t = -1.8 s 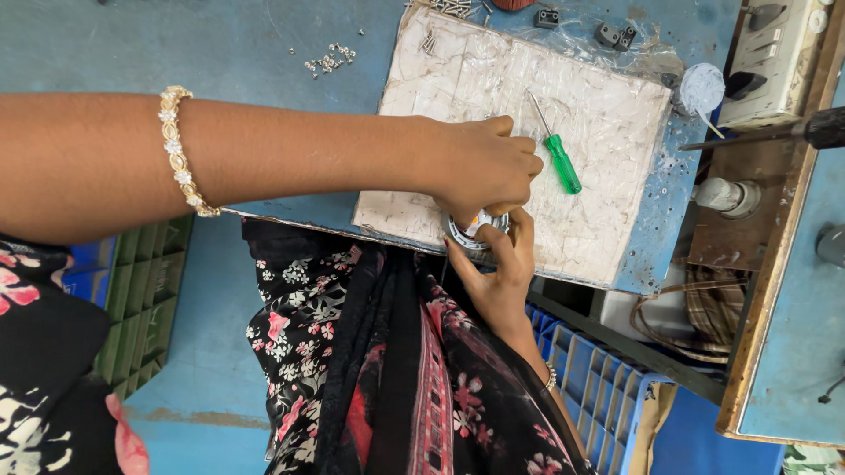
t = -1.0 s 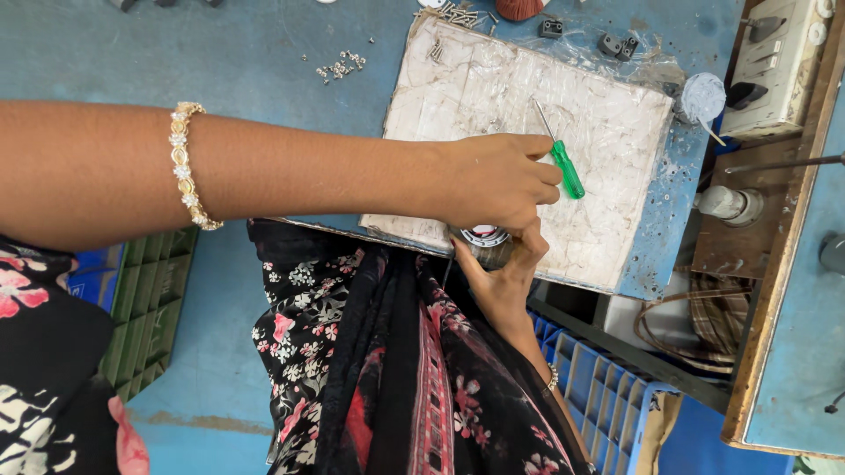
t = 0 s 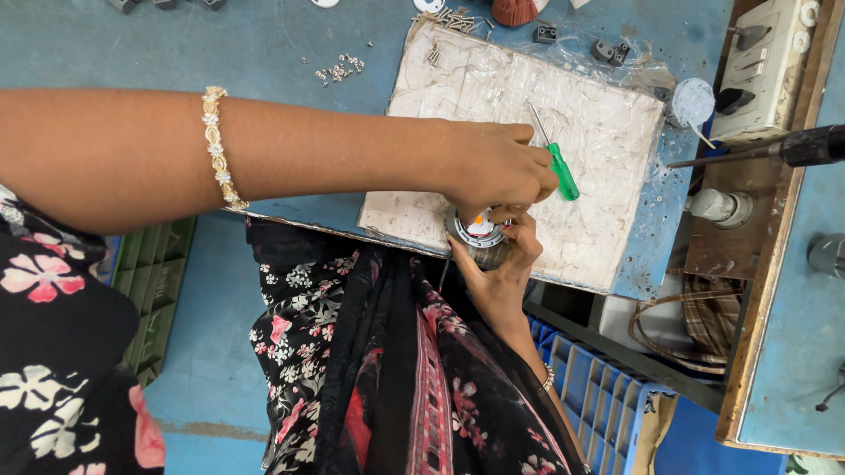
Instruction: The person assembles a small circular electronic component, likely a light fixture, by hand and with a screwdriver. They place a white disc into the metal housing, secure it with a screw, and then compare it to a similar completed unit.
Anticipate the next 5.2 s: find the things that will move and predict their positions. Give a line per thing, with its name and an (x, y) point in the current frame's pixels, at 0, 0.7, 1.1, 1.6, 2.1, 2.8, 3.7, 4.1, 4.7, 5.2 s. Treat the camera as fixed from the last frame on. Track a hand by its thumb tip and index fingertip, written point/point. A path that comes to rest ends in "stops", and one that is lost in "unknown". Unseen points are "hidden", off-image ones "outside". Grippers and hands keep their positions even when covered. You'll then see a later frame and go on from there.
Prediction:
left hand: (464, 213)/(477, 216) (461, 216)/(480, 218) (462, 223)/(478, 221) (477, 226)/(481, 221) (457, 220)/(486, 191) (454, 256)/(479, 181) (462, 260)/(465, 193) (462, 260)/(464, 190) (459, 256)/(466, 195) (459, 260)/(467, 199)
right hand: (451, 242)/(508, 230) (450, 243)/(505, 241) (451, 250)/(480, 226) (454, 252)/(476, 227) (457, 253)/(475, 230) (466, 260)/(473, 233) (470, 267)/(473, 233) stops

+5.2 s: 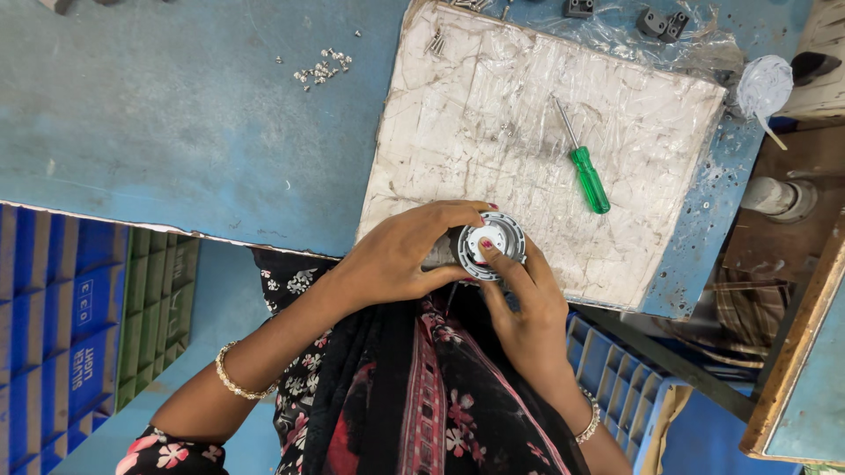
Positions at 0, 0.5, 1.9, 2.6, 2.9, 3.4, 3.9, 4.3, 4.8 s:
round grey metal light housing: (486, 245) (487, 244) (485, 240) (485, 219) (476, 236) (486, 225) (484, 209) (483, 200) (486, 196)
left hand: (470, 278)/(482, 214) (469, 276)/(479, 210) (494, 255)/(526, 145) outside outside outside outside outside outside
right hand: (482, 283)/(488, 247) (479, 277)/(488, 244) (478, 277)/(485, 241) (481, 251)/(490, 218) (484, 243)/(495, 212) (478, 248)/(488, 222) (481, 264)/(495, 249) (488, 277)/(494, 275) (491, 270)/(497, 261)

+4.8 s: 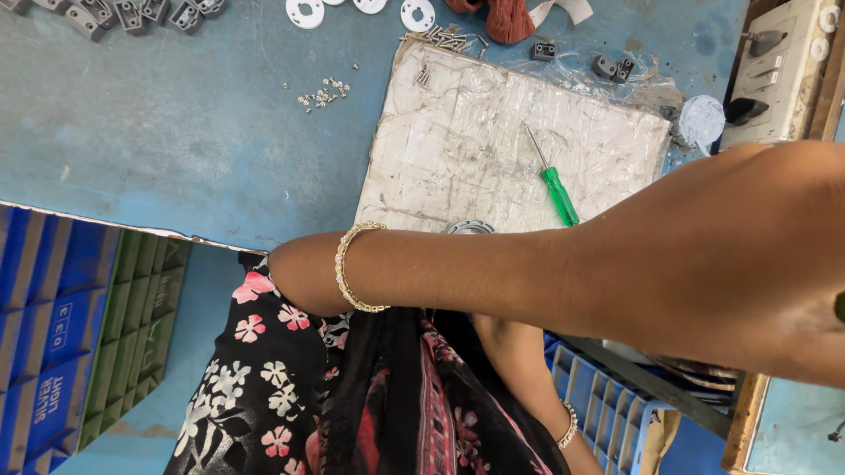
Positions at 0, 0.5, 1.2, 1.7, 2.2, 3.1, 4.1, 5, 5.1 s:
round grey metal light housing: (469, 228) (468, 225) hidden hidden (470, 252) (473, 247) (476, 254) stops
olive green electric screwdriver: (840, 307) (831, 284) (822, 277) hidden hidden outside hidden outside outside
small metal screw: hidden hidden hidden hidden hidden hidden (473, 153) (495, 201) (502, 209)
right hand: (476, 296)/(481, 288) (471, 295)/(478, 277) (470, 290)/(476, 275) (463, 281)/(471, 261) (462, 280)/(470, 250) (462, 273)/(473, 244) (727, 265)/(775, 248) outside outside

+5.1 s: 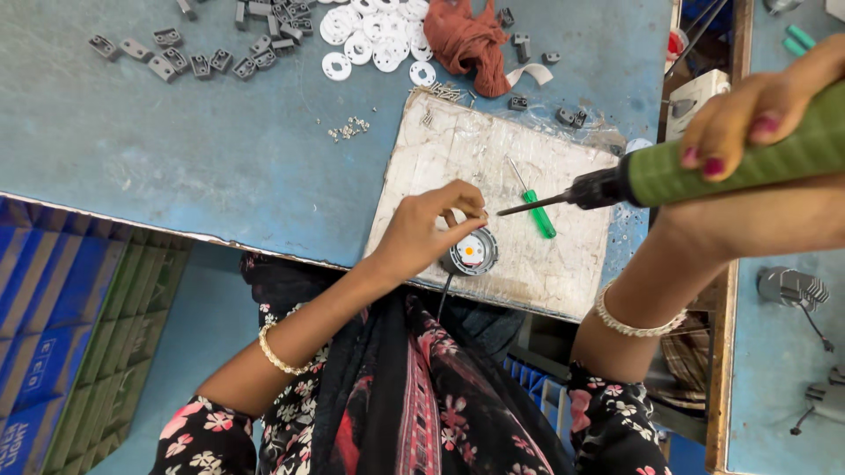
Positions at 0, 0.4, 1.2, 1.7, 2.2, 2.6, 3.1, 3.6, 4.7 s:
olive green electric screwdriver: (713, 166) (719, 163) (709, 212) (680, 250) (635, 268) (607, 267) (606, 281) (609, 273) (629, 302)
small metal screw: (486, 216) (489, 217) (511, 244) (504, 267) (481, 276) (469, 267) (471, 270) (467, 267) hidden
left hand: (481, 221)/(476, 204) (486, 225)/(483, 198) (449, 291)/(485, 199) (459, 295)/(476, 256) (453, 296)/(470, 265) (456, 293)/(468, 267) (459, 294)/(473, 264) (458, 294)/(475, 247) (456, 297)/(465, 266)
right hand: outside/(791, 116) outside/(796, 106) outside/(788, 184) (785, 250)/(760, 259) (759, 299)/(722, 278) (747, 312)/(685, 273) (695, 267)/(658, 271) (656, 277)/(646, 257) (653, 335)/(694, 316)

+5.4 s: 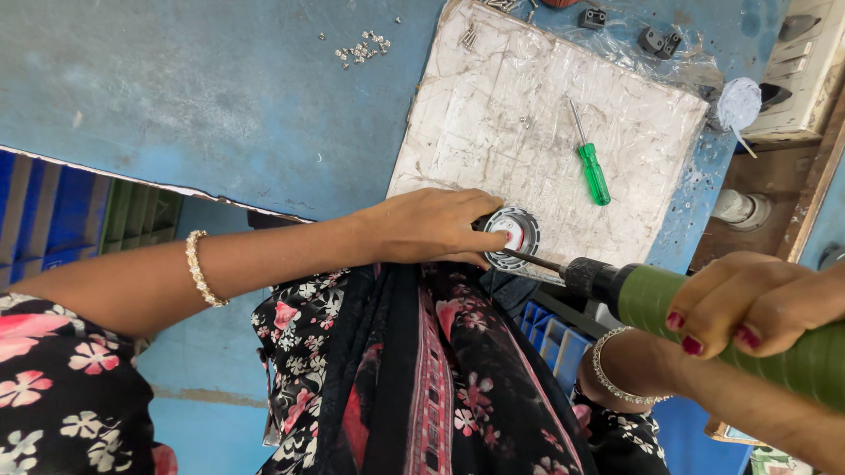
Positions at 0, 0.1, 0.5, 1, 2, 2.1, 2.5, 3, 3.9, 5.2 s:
white LED holder disc: (508, 236) (510, 236) (510, 233) (507, 235) (503, 239) (503, 241) (505, 239) (507, 239) (512, 243) (523, 251)
olive green electric screwdriver: (700, 317) (702, 315) (703, 313) (706, 311) (705, 330) (760, 335) (798, 333) (826, 373) outside outside
left hand: (482, 273)/(504, 244) (483, 274)/(506, 246) (480, 275)/(515, 250) (492, 276)/(519, 196) (495, 270)/(522, 207) (494, 268)/(524, 212) (497, 263)/(529, 215) (500, 273)/(529, 214) (494, 272)/(539, 221) (518, 288)/(524, 222)
right hand: (711, 339)/(738, 336) (697, 338)/(712, 334) (811, 328)/(767, 312) outside/(771, 310) (793, 306)/(805, 278) outside/(843, 301) outside outside outside outside

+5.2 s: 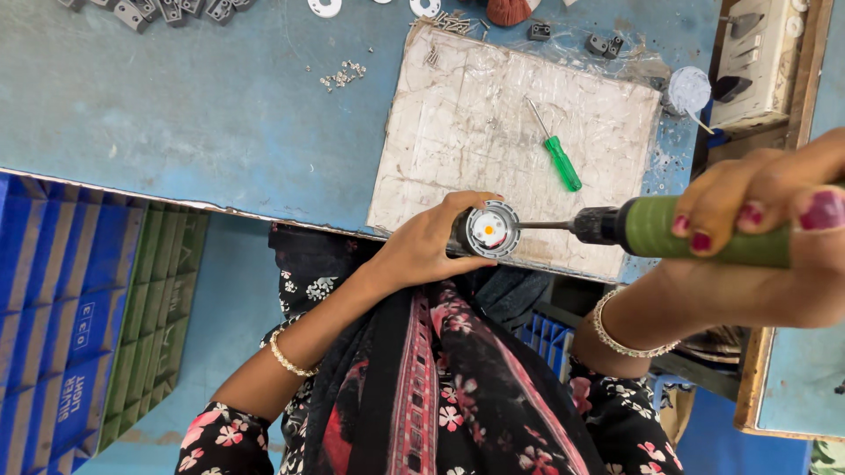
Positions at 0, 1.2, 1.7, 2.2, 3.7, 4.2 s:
white LED holder disc: (490, 230) (480, 231) stops
olive green electric screwdriver: (700, 228) (567, 174) (639, 230) outside stops
left hand: (492, 266)/(485, 202) (483, 263)/(490, 199) (484, 261)/(496, 208) (490, 263)/(490, 207) (501, 253)/(477, 202) (467, 274)/(481, 199)
right hand: (826, 211)/(791, 213) (660, 229)/(693, 186) (761, 217)/(761, 202) outside (491, 251)/(484, 204) (476, 281)/(483, 201)

